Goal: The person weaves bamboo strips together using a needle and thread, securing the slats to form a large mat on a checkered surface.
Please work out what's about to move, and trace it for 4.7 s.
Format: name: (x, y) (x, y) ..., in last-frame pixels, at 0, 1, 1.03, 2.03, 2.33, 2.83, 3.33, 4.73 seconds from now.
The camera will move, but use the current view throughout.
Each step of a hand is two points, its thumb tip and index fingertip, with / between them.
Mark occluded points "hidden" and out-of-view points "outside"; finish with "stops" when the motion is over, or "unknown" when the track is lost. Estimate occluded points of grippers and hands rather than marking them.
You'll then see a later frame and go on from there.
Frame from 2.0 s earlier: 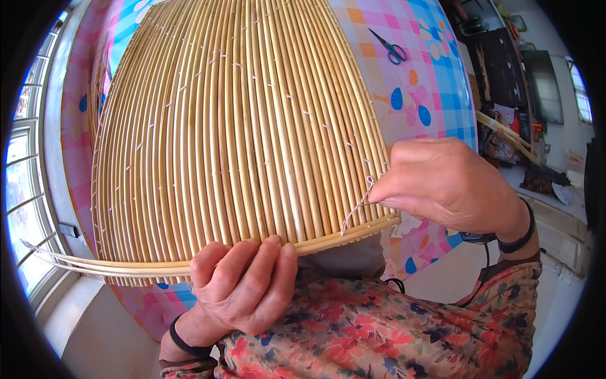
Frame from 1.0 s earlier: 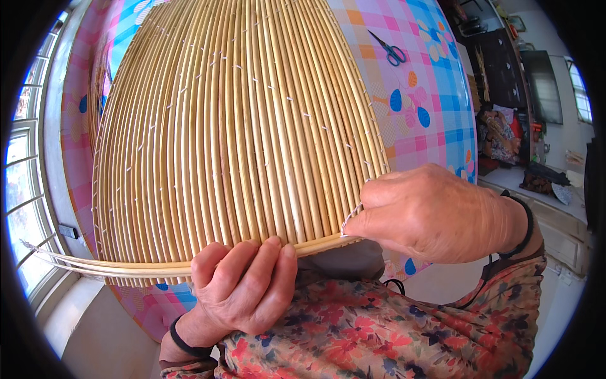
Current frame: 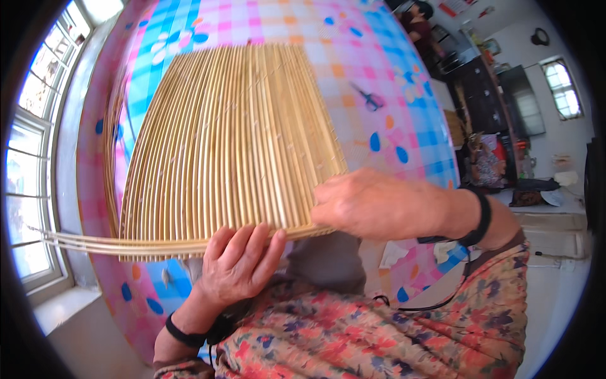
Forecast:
woven bamboo slat mat: (232, 147) (205, 131) (204, 131) (194, 145) (194, 148) (193, 152) (193, 154) (196, 137)
bunch of long bamboo edging strips: (185, 247) (156, 203) (155, 205) (155, 212) (155, 212) (159, 215) (163, 217) (160, 194)
needle with white thread: (315, 205) (345, 164) (344, 163) (346, 178) (346, 187) (342, 198) (335, 210) (307, 198)
left hand: (270, 249)/(279, 233) (251, 211)/(266, 192) (251, 211)/(266, 192) (251, 223)/(262, 206) (249, 227)/(261, 214) (255, 234)/(265, 223) (255, 239)/(269, 226) (272, 192)/(283, 160)
right hand: (335, 223)/(334, 219) (389, 136)/(360, 145) (389, 133)/(360, 142) (392, 146)/(366, 151) (394, 158)/(367, 161) (385, 182)/(361, 179) (373, 199)/(356, 193) (345, 183)/(299, 154)

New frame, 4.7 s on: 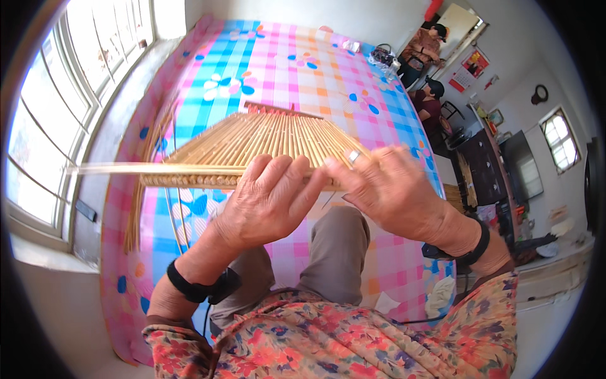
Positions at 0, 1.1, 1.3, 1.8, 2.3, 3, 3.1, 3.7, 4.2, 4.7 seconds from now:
woven bamboo slat mat: (270, 142) (307, 106) (304, 108) (303, 97) (303, 166) (300, 183) stops
bunch of long bamboo edging strips: (227, 171) (226, 117) (227, 119) (212, 127) (250, 229) (254, 250) (253, 251) (253, 244) stops
needle with white thread: (329, 199) (386, 116) (385, 123) hidden hidden (325, 274) (326, 275) (333, 260) (331, 257) (337, 258)
left hand: (304, 195)/(321, 169) (297, 106)/(316, 73) (301, 101)/(316, 72) (291, 96)/(303, 67) (306, 222)/(321, 200) (302, 259)/(318, 239) (301, 259)/(316, 240) (289, 256)/(298, 233) (272, 248)/(279, 236) (271, 251)/(280, 242)
right hand: (353, 196)/(335, 163) (319, 112)/(308, 118) (304, 143)/(298, 149) (367, 264)/(371, 260) (324, 241)/(319, 228) (326, 298)/(326, 301) (329, 295)/(325, 300) (344, 284)/(337, 292) (341, 275)/(336, 282) (337, 270)/(332, 276)

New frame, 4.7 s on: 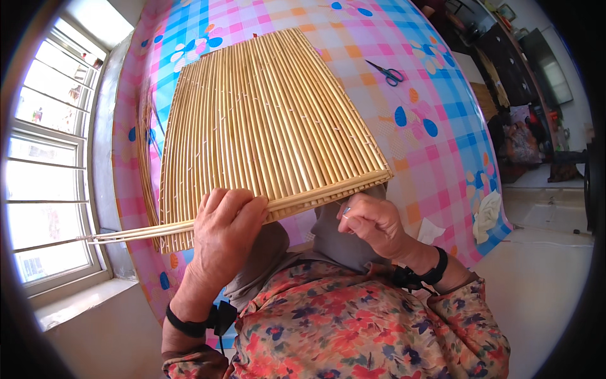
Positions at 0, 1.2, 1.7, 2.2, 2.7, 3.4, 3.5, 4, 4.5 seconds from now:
woven bamboo slat mat: (265, 123) (258, 124) (239, 125) (228, 127) stops
bunch of long bamboo edging strips: (232, 216) (229, 215) (211, 216) (206, 218) (208, 229) (205, 226) stops
left hand: (261, 217)/(265, 204) (267, 207)/(265, 195) (275, 210)/(275, 198) (185, 229)/(180, 220) (190, 240)/(184, 232) (181, 237)/(179, 226) stops
right hand: (348, 221)/(345, 228) (334, 193)/(328, 181) (342, 186)/(338, 178) (347, 178)/(340, 171) unknown

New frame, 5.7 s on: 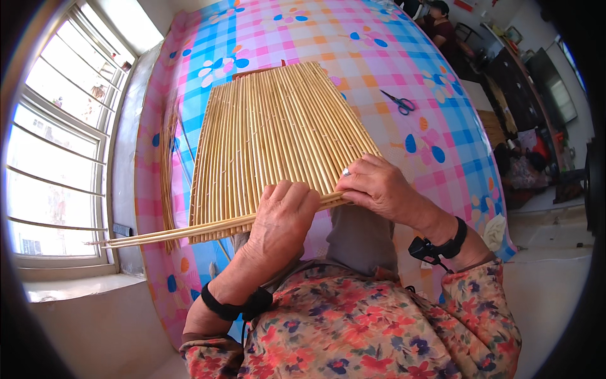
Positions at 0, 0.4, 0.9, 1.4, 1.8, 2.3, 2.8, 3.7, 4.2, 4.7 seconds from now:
woven bamboo slat mat: (275, 137) (274, 138) (270, 140) (281, 134) (289, 120) (290, 113) (273, 110) (286, 103) (290, 107) (291, 107)
bunch of long bamboo edging strips: (241, 222) (240, 218) (241, 217) (242, 214) (237, 176) (223, 162) (217, 171) (224, 131) (222, 162) (223, 181)
left hand: (307, 214)/(313, 203) (307, 213)/(309, 209) (307, 222)/(316, 203) (298, 211)/(305, 197) (262, 172)/(271, 155) (270, 152)/(285, 128) (283, 162)/(292, 135) (255, 131)/(270, 107) (267, 152)/(281, 126) (287, 162)/(297, 140)
right hand: (345, 197)/(343, 188) (343, 197)/(341, 189) (341, 198)/(339, 189) (348, 187)/(345, 172) (427, 242)/(435, 230) (424, 275)/(436, 268) (381, 270)/(376, 261) (435, 251)/(451, 248) (437, 227)/(450, 229) (447, 169)/(457, 168)

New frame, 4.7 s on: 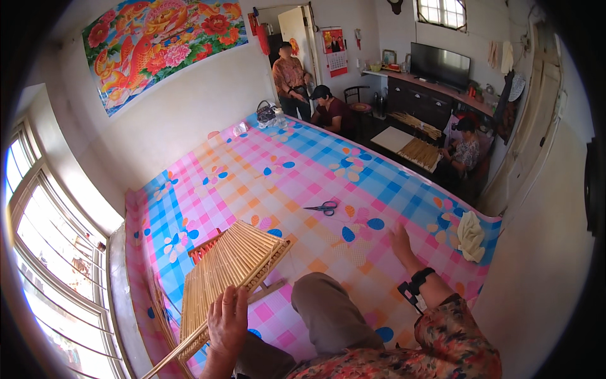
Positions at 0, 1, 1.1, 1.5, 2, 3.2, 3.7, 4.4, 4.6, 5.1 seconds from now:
woven bamboo slat mat: (227, 270) (227, 276) (227, 272) (218, 268) (194, 269) (204, 266) (207, 265) (192, 242) (186, 235) (175, 220)
bunch of long bamboo edging strips: (206, 330) (210, 333) (206, 332) (191, 325) (168, 292) (174, 304) (175, 290) (109, 306) (102, 294) (92, 269)
needle with white thread: hidden hidden hidden hidden (267, 224) (265, 159) (269, 292) (291, 216) (300, 213) (347, 196)
left hand: (243, 305)/(240, 290) (248, 312)/(244, 296) (246, 310)/(243, 295) (225, 309)/(224, 287) (197, 278)/(190, 255) (208, 296)/(203, 273) (205, 279)/(199, 250) (181, 237)/(176, 214) (172, 225)/(167, 205) (154, 200)/(152, 183)
right hand: (387, 228)/(397, 219) (313, 172)/(311, 148) (308, 155)/(305, 128) (267, 78)/(273, 57) (267, 208)/(264, 202) (279, 133)/(273, 149) (286, 280)/(286, 296) (309, 195)/(306, 216) (315, 208)/(315, 217) (354, 198)/(353, 201)

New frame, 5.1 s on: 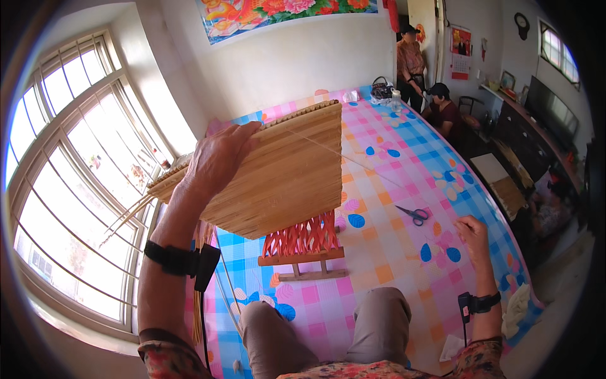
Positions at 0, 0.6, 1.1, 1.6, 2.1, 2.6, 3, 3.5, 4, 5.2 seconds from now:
bunch of long bamboo edging strips: (144, 201) (149, 195) (144, 199) (143, 200) (146, 198) (145, 205) (150, 209) (148, 212) (149, 211) (152, 209)
needle with white thread: (450, 217) (465, 227) (496, 182) (389, 186) (336, 202) (309, 173) (306, 166) (303, 165) (315, 159) (458, 251)
left hand: (252, 144)/(255, 123) (253, 136)/(251, 121) (252, 139)/(251, 123) (254, 138)/(253, 122) (254, 140)/(254, 125) (263, 148)/(262, 130) (267, 155)/(266, 136) (267, 159)/(267, 139) (269, 160)/(269, 140) (269, 152)/(270, 132)
right hand: (456, 222)/(453, 225) (476, 233)/(474, 234) (520, 197)/(516, 193) (401, 171)/(397, 162) (329, 190)/(326, 192) (318, 158)/(316, 157) (315, 150)/(307, 158) (308, 157)/(302, 165) (322, 159)/(318, 168) (468, 258)/(466, 259)

